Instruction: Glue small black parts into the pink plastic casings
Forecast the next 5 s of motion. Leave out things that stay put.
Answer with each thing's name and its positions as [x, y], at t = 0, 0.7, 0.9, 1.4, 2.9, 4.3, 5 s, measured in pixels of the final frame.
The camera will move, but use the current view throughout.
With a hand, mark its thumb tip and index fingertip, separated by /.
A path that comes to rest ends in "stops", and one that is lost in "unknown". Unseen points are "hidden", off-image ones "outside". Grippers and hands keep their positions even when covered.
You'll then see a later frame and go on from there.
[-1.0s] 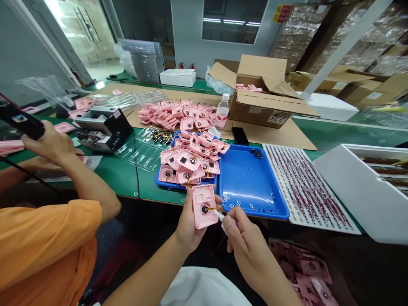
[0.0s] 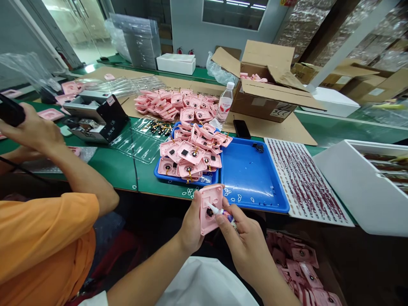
pink plastic casing: [210, 209] [212, 207] [215, 204] [230, 194] [231, 193] [232, 202] [231, 201]
white glue tube: [223, 215] [230, 214] [237, 211] [255, 183] [253, 178] [249, 198] [251, 197]
small black square part: hidden hidden hidden hidden [234, 179] [232, 192] [233, 192]
left hand: [200, 189]/[222, 188] [198, 182]/[226, 186] [202, 178]/[228, 184] [223, 177]/[240, 180] [221, 173]/[240, 177] [224, 179]/[244, 185] [224, 178]/[243, 185]
right hand: [219, 215]/[212, 210] [224, 214]/[217, 209] [230, 211]/[225, 215] [244, 185]/[251, 194] [236, 181]/[250, 182] [235, 199]/[246, 200] [235, 197]/[248, 199]

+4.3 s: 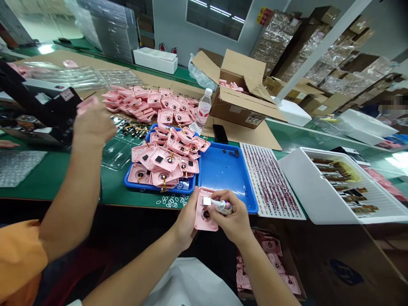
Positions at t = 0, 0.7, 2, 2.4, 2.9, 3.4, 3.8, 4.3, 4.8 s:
pink plastic casing: [207, 211] [206, 209] [205, 206] [215, 210] [221, 211] [225, 207] [221, 206] [215, 200] [206, 196]
white glue tube: [222, 206] [224, 205] [238, 205] [235, 208] [243, 217] [248, 215] [243, 216] [233, 199] [225, 186]
small black square part: [207, 201] [207, 200] [201, 200] [206, 203] [207, 206] [211, 206] [210, 202] [209, 193] [195, 188]
left hand: [200, 187]/[219, 192] [200, 186]/[218, 192] [202, 196]/[217, 201] [208, 199]/[217, 199] [209, 207]/[216, 205] [210, 206]/[219, 202] [210, 201]/[211, 208] [213, 223]/[205, 179] [190, 217]/[205, 176]
right hand: [209, 207]/[219, 207] [210, 206]/[221, 207] [220, 202]/[232, 206] [220, 204]/[228, 210] [222, 212]/[235, 219] [228, 207]/[238, 215] [224, 208]/[234, 216] [220, 193]/[224, 200] [213, 181]/[215, 190]

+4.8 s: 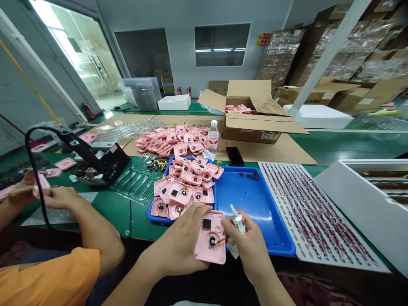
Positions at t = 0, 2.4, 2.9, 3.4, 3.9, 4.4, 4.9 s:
pink plastic casing: [211, 237] hidden hidden hidden [192, 177] stops
pink plastic casing: hidden hidden hidden [273, 285] [246, 268] [249, 263] [245, 252]
white glue tube: [238, 221] hidden outside outside outside [271, 295] [280, 290]

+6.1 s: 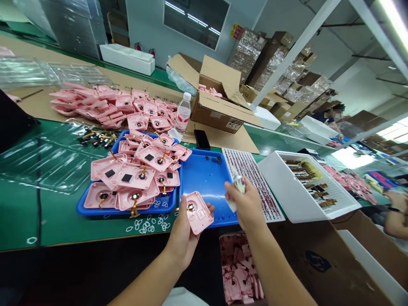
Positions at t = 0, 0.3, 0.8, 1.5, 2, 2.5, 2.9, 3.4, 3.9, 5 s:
pink plastic casing: [198, 212] [187, 210] [178, 211] [176, 217] [182, 216] [167, 197] [158, 175] [169, 178] [198, 197] [189, 202]
white glue tube: [238, 184] [210, 155] [211, 173] [209, 209] [203, 219] [229, 214] [229, 213] [232, 216] [218, 197] [203, 219]
small black square part: hidden hidden [194, 177] [193, 209] [188, 219] [169, 201] [159, 180] [169, 183] [193, 203] hidden
left hand: [185, 196]/[201, 197] [174, 196]/[191, 195] [162, 194]/[186, 195] [161, 198]/[183, 199] [186, 205]/[190, 203] [180, 199]/[178, 199] [167, 179]/[170, 193] [182, 185]/[177, 195] [203, 207]/[194, 199] [190, 204]/[183, 210]
right hand: [223, 180]/[232, 188] [206, 153]/[209, 154] [205, 175]/[210, 177] [193, 213]/[200, 207] [192, 227]/[192, 217] [215, 208]/[219, 214] [217, 209]/[220, 217] [219, 208]/[222, 219] [201, 199]/[213, 205] [193, 218]/[199, 219]

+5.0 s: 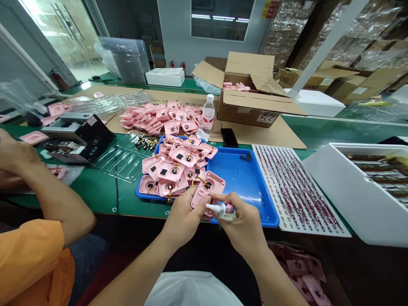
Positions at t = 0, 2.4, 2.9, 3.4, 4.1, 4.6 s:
pink plastic casing: [208, 192] hidden hidden [175, 152] stops
pink plastic casing: hidden hidden [283, 274] [246, 247] [219, 247] [220, 246]
white glue tube: [224, 210] [260, 280] [296, 289] [271, 259] [232, 259] [232, 256]
right hand: [214, 208]/[220, 209] [258, 276]/[262, 276] [288, 279]/[291, 283] [259, 252]/[260, 254] [227, 257]/[231, 277] [225, 253]/[227, 268]

